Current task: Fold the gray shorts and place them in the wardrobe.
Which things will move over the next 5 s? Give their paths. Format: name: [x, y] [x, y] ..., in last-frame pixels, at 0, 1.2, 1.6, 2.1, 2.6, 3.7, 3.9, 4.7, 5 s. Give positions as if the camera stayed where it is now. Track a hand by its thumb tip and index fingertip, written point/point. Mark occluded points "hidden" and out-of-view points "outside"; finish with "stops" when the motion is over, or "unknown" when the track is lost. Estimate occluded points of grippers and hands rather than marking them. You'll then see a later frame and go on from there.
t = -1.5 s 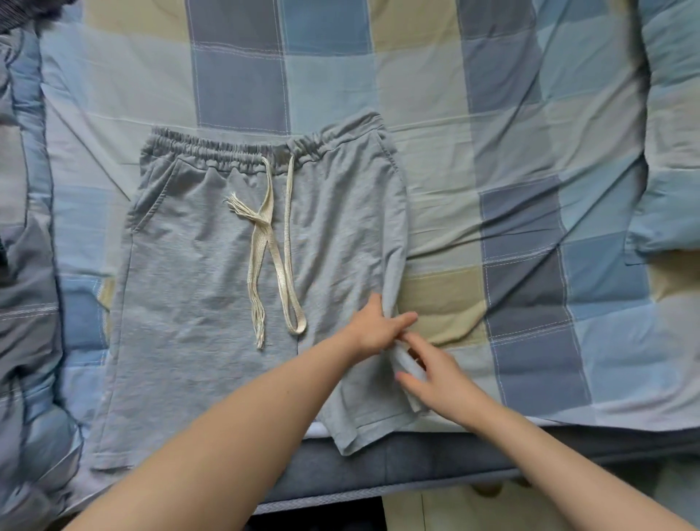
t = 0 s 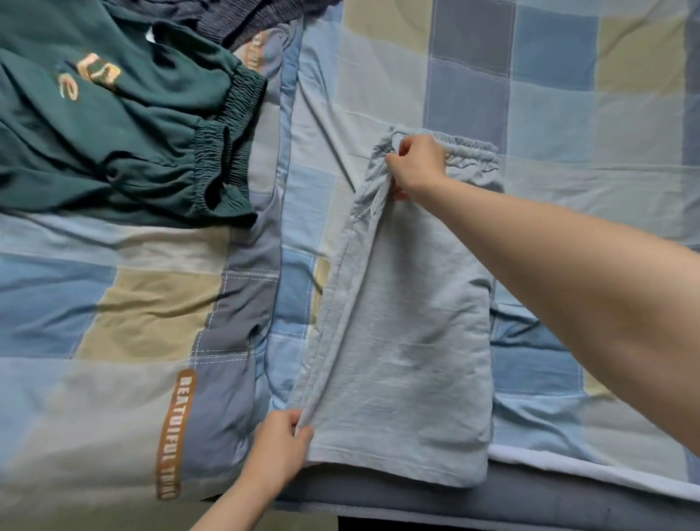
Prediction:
gray shorts: [407, 312] [406, 299] [405, 297] [412, 301] [413, 306] [406, 295] [403, 291] [414, 250] [423, 241]
left hand: [307, 428]/[305, 444] [301, 366]/[297, 370] [303, 365]/[298, 372] [314, 376]/[306, 386] [296, 392]/[294, 391] [435, 413]/[431, 394] [386, 410]/[400, 405] [345, 304]/[337, 318] [352, 272]/[339, 294]
right hand: [391, 159]/[397, 169] [459, 353]/[462, 368] [515, 387]/[507, 384] [446, 396]/[449, 400] [463, 450]/[481, 458] [487, 412]/[439, 385] [461, 394]/[428, 376] [463, 329]/[451, 340] [469, 302]/[460, 316]

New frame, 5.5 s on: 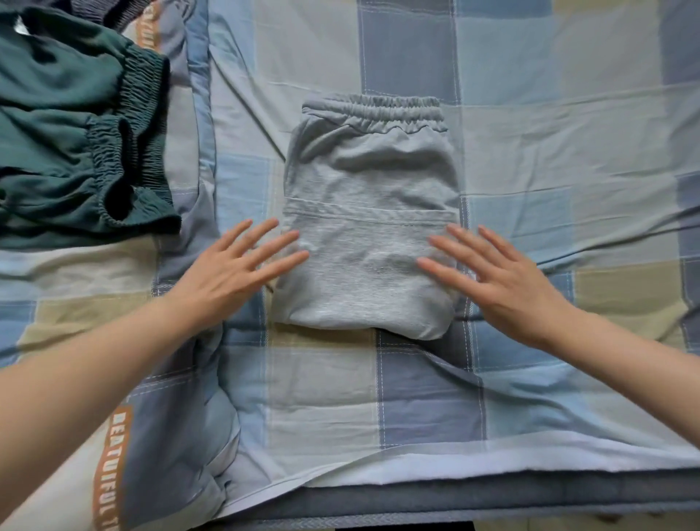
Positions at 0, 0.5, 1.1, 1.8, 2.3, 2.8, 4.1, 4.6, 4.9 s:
gray shorts: [370, 217] [370, 215] [391, 304] [385, 295] [386, 317] hidden hidden hidden hidden
left hand: [242, 265]/[296, 245] [296, 246]/[331, 238] [312, 310]/[315, 311] [295, 315]/[294, 317] [290, 299]/[298, 321] unknown
right hand: [486, 276]/[429, 248] [432, 251]/[402, 244] [468, 302]/[464, 314] [465, 285]/[459, 283] [475, 278]/[469, 295] unknown

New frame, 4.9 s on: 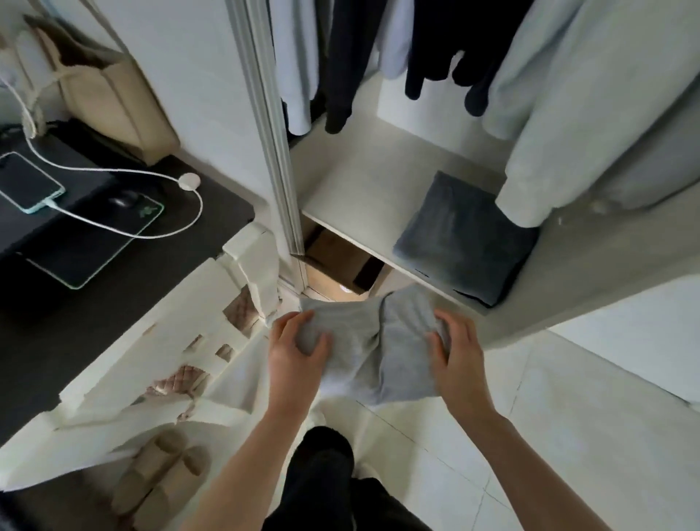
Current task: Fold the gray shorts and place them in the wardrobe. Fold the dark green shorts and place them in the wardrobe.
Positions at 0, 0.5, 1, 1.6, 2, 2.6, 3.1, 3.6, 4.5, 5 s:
gray shorts: [372, 346] [446, 253] [465, 233] [463, 235] [463, 235] hidden hidden hidden hidden hidden
left hand: [325, 333]/[315, 313] [398, 226]/[404, 204] [426, 244]/[445, 217] [397, 262]/[415, 235] [333, 261]/[337, 246] outside outside outside outside outside
right hand: [434, 331]/[435, 314] [502, 262]/[508, 257] [490, 277]/[499, 242] [455, 295]/[468, 268] [369, 283]/[371, 267] outside/[227, 524] outside outside outside outside

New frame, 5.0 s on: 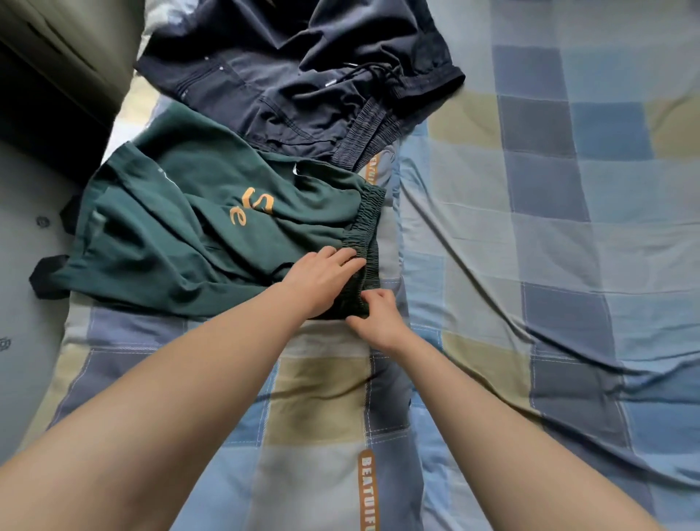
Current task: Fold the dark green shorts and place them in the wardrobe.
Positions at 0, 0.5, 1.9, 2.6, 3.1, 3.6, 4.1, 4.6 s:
dark green printed shorts: [219, 224] [224, 235] hidden hidden hidden hidden hidden outside
left hand: [332, 278]/[365, 251] [300, 297]/[316, 293] unknown
right hand: [347, 322]/[356, 302] [360, 373]/[367, 378] unknown

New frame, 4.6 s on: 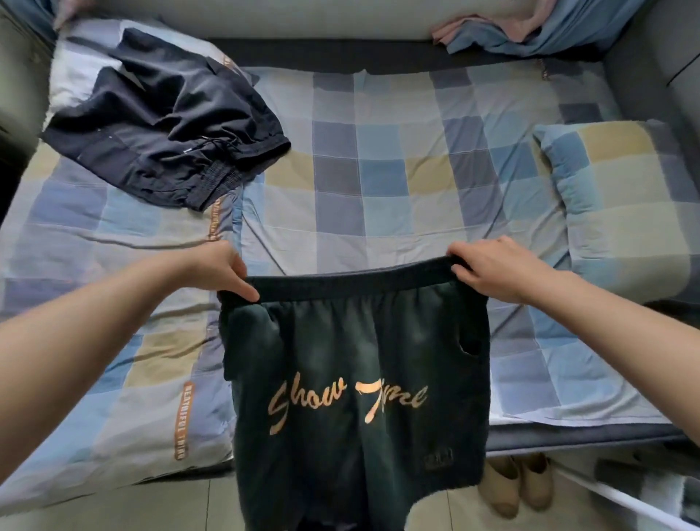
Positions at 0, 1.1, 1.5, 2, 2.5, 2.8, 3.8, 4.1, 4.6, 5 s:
dark green printed shorts: [359, 394] [352, 308] [349, 303] [355, 307] [360, 306] [368, 303] [342, 304] [321, 303] [308, 307] [315, 307]
left hand: [257, 299]/[230, 294] [327, 275]/[325, 251] [355, 345]/[356, 331] [362, 365]/[357, 366] [386, 394]/[397, 371] [437, 331]/[443, 342] [372, 347]/[369, 346] [291, 350]/[282, 360] [257, 363]/[255, 370] [260, 359]/[252, 357]
right hand: [453, 263]/[455, 257] [408, 254]/[416, 240] [426, 343]/[445, 335] [462, 353]/[466, 355] [459, 359]/[467, 355] [443, 358]/[439, 360] [406, 228]/[407, 238] [341, 217]/[343, 226] [278, 217]/[283, 217] [338, 223]/[359, 222]

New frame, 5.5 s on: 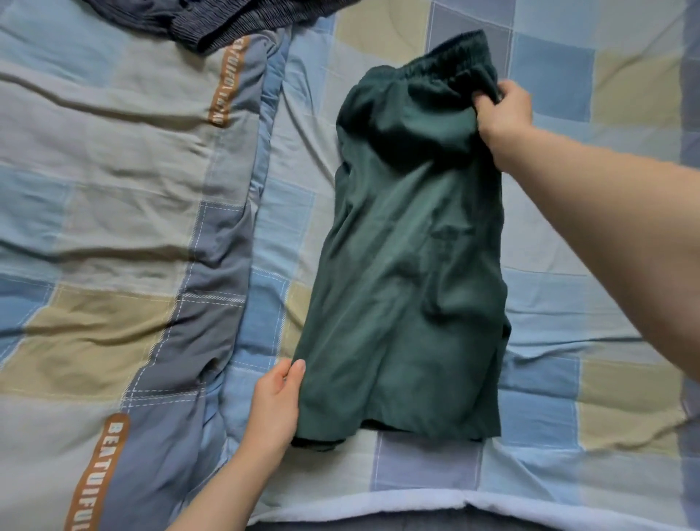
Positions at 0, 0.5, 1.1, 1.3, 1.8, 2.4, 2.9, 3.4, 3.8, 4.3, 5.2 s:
dark green printed shorts: [410, 252] [411, 257] [433, 313] [431, 313] [439, 310] [437, 307] [438, 308] [436, 309] [435, 313] [421, 306] [415, 301]
left hand: [301, 361]/[307, 381] [319, 366]/[320, 373] [326, 453]/[319, 411] [458, 422]/[457, 378] [477, 441]/[485, 369] [486, 496]/[485, 498] [501, 516]/[489, 511] [577, 488]/[542, 479] [521, 442]/[504, 428] [465, 444]/[440, 456] [334, 396]/[373, 390]
right hand: [477, 90]/[483, 95] [472, 364]/[477, 371] [584, 437]/[568, 428] [549, 376]/[532, 398] [559, 383]/[564, 379] [541, 486]/[553, 486] [589, 473]/[588, 460] [561, 398]/[582, 401] [543, 420]/[548, 418] [493, 396]/[459, 370] [492, 414]/[449, 398]

